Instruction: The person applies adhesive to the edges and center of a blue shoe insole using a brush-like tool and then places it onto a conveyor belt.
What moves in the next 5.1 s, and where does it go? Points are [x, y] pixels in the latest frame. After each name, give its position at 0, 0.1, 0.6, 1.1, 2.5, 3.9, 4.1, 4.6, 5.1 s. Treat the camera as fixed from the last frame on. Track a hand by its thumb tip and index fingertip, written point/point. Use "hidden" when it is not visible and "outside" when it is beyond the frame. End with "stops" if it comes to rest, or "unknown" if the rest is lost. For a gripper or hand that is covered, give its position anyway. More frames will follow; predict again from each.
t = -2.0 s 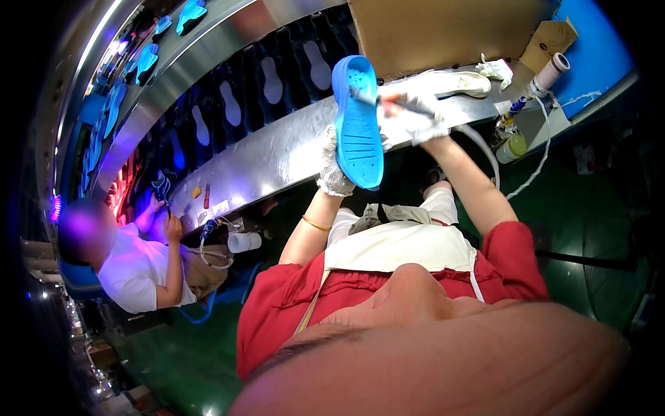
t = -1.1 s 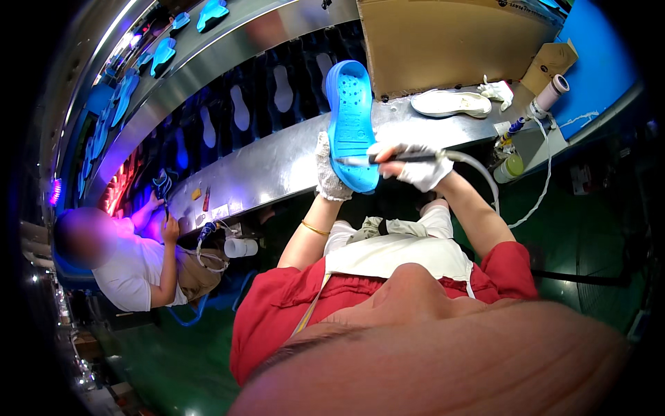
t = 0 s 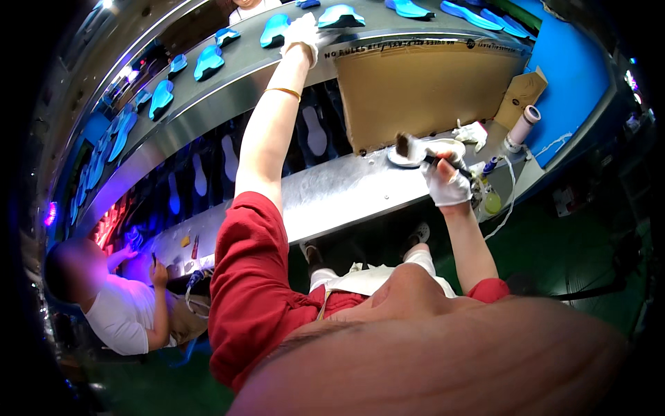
black adhesive brush with hose: [434, 160] [430, 167] [401, 180] [391, 191] [377, 236] [365, 218] [369, 219] [369, 205] [375, 195]
blue shoe insole: [274, 29] [274, 29] [213, 59] [319, 250] [348, 239] [322, 178] [338, 181] [337, 190] [314, 174]
left hand: [326, 19]/[323, 16] [304, 25]/[297, 12] [260, 55]/[256, 48] [277, 170]/[310, 182] [316, 224]/[350, 220] [290, 192]/[336, 166] [313, 180]/[346, 171] [334, 166]/[340, 173] [292, 165]/[311, 162]
right hand: [443, 165]/[443, 155] [431, 171]/[431, 162] [392, 185]/[396, 177] [383, 193]/[385, 185] [367, 243]/[367, 238] [360, 227]/[358, 223] [363, 231]/[359, 225] [362, 218]/[361, 215] [367, 209]/[368, 200]

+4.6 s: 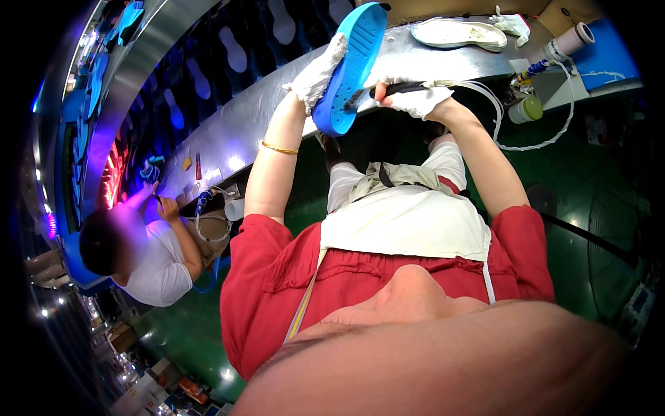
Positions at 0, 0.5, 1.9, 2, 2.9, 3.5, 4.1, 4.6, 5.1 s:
black adhesive brush with hose: [393, 89] [402, 78] [390, 118] [390, 117] [371, 126] [378, 119] [367, 107] [372, 95] [402, 83]
blue shoe insole: [350, 71] [316, 54] [336, 89] [335, 89] [314, 54] [313, 50] [335, 42] [360, 68] [358, 66]
left hand: [343, 41]/[353, 50] [283, 48]/[312, 40] [289, 76]/[331, 58] [287, 75]/[329, 58] [271, 90]/[321, 50] [269, 68]/[321, 40] [283, 48]/[330, 41] [333, 44]/[360, 59] [320, 48]/[361, 52]
right hand: [385, 105]/[382, 101] [391, 95]/[392, 84] [374, 127]/[371, 118] [375, 124]/[372, 115] [361, 127]/[359, 120] [366, 129]/[362, 122] [365, 120]/[364, 112] [375, 112]/[371, 104] [397, 84]/[396, 77]

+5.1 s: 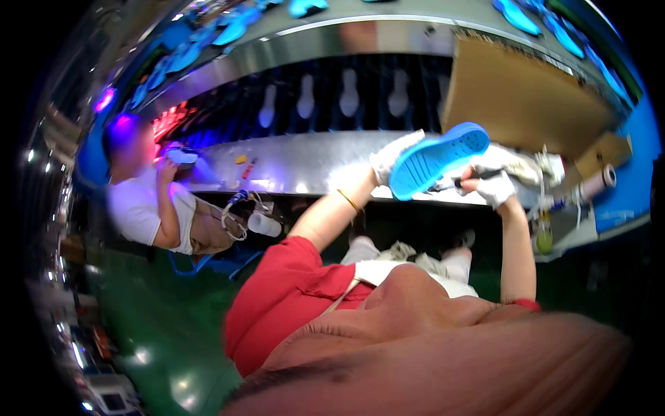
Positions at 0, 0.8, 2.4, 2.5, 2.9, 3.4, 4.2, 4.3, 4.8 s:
black adhesive brush with hose: [462, 184] [449, 175] [514, 170] [511, 171] [501, 179] [483, 178] [446, 188] [446, 177] [423, 202]
blue shoe insole: [439, 159] [415, 147] [444, 35] [452, 0] [327, 2] stops
blue shoe insole: hidden outside outside outside outside [380, 24] [400, 215] [410, 212] [403, 211]
left hand: [421, 133]/[444, 151] [391, 144]/[420, 142] [409, 19]/[447, 24] outside [402, 4]/outside [298, 5]/[322, 2] [369, 163]/[415, 169] [375, 166]/[416, 166] [370, 168]/[409, 168]
right hand: [459, 184]/[460, 178] [438, 169]/[440, 168] [504, 172]/[506, 168] [502, 174]/[505, 169] [492, 181]/[498, 174] [476, 180]/[479, 173] [435, 190]/[443, 182] [433, 177]/[440, 171] [413, 202]/[416, 193]

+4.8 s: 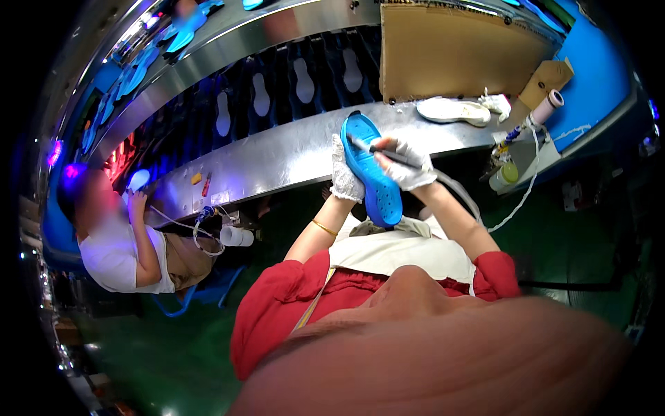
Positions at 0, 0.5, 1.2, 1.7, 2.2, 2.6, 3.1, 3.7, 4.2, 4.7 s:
black adhesive brush with hose: [389, 154] [402, 170] [399, 161] [394, 152] [389, 146] [388, 146] [395, 126] [401, 137] [405, 138] [384, 169]
blue shoe insole: [371, 171] [367, 179] [348, 124] [329, 102] [355, 96] [362, 107] [361, 116] [341, 140] [374, 154] [355, 133]
left hand: [329, 138]/[365, 131] [330, 144]/[374, 143] [311, 130]/[363, 109] [289, 124]/[349, 89] [324, 101]/[365, 93] [355, 86]/[366, 99] [356, 92]/[364, 106] [319, 120]/[351, 118] [343, 134]/[373, 132] [327, 121]/[354, 114]
right hand: [379, 157]/[379, 147] [391, 175]/[391, 168] [385, 170]/[383, 162] [385, 153]/[384, 150] [383, 157]/[382, 149] [382, 156]/[381, 148] [389, 140]/[390, 134] [393, 138]/[394, 130] [390, 141]/[392, 132] [380, 169]/[376, 158]

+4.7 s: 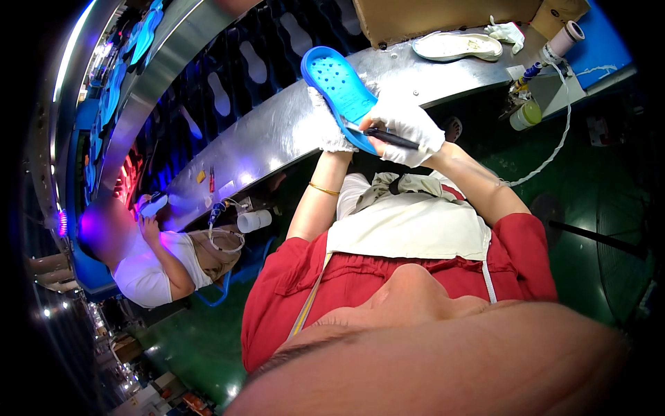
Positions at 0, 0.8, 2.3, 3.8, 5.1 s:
black adhesive brush with hose: [382, 135] [384, 129] [390, 101] [414, 86] [397, 49]
blue shoe insole: [343, 96] [337, 68] [354, 49] [369, 73] [357, 85]
left hand: [308, 89]/[339, 72] [298, 96]/[340, 68] [311, 46]/[354, 43] [342, 54]/[371, 63] [318, 94]/[366, 80]
right hand: [378, 135]/[369, 125] [376, 130]/[374, 124] [382, 112]/[382, 103] [406, 93]/[408, 90] [382, 58]/[382, 47]

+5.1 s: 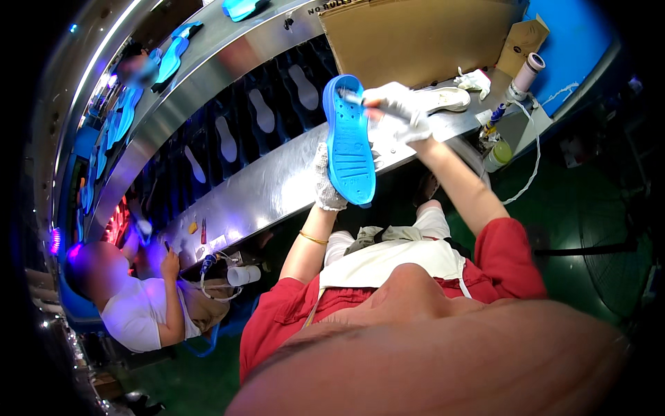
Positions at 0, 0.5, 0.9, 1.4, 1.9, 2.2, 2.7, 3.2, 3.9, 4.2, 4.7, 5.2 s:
black adhesive brush with hose: [382, 106] [393, 112] [433, 115] [413, 136] [395, 148] [373, 153] [366, 165] [376, 195] [364, 182] [367, 173] [369, 177] [374, 167]
blue shoe insole: [349, 139] [337, 118] outside [246, 7] hidden hidden hidden hidden hidden hidden hidden hidden
blue shoe insole: [243, 8] [243, 8] [243, 8] [269, 93] [314, 212] [341, 200] [349, 186] [344, 198] [294, 150] [283, 145] [322, 133] [333, 137]
left hand: [316, 147]/[356, 135] [310, 123]/[341, 115] outside [241, 27]/[236, 23] [261, 128]/[285, 146] [296, 165]/[345, 153] [301, 163]/[338, 149] [301, 173]/[346, 164] [266, 167]/[311, 124] [248, 172]/[302, 118] [288, 149]/[334, 115] [325, 109]/[337, 118]
right hand: [370, 115]/[370, 105] [391, 116]/[385, 113] [422, 120]/[425, 115] [404, 142]/[405, 134] [382, 152]/[387, 144] [364, 158]/[369, 148] [355, 174]/[354, 163] [367, 198]/[368, 191] [354, 190]/[353, 184] [357, 181]/[358, 175] [366, 186]/[363, 180] [365, 179]/[363, 176]

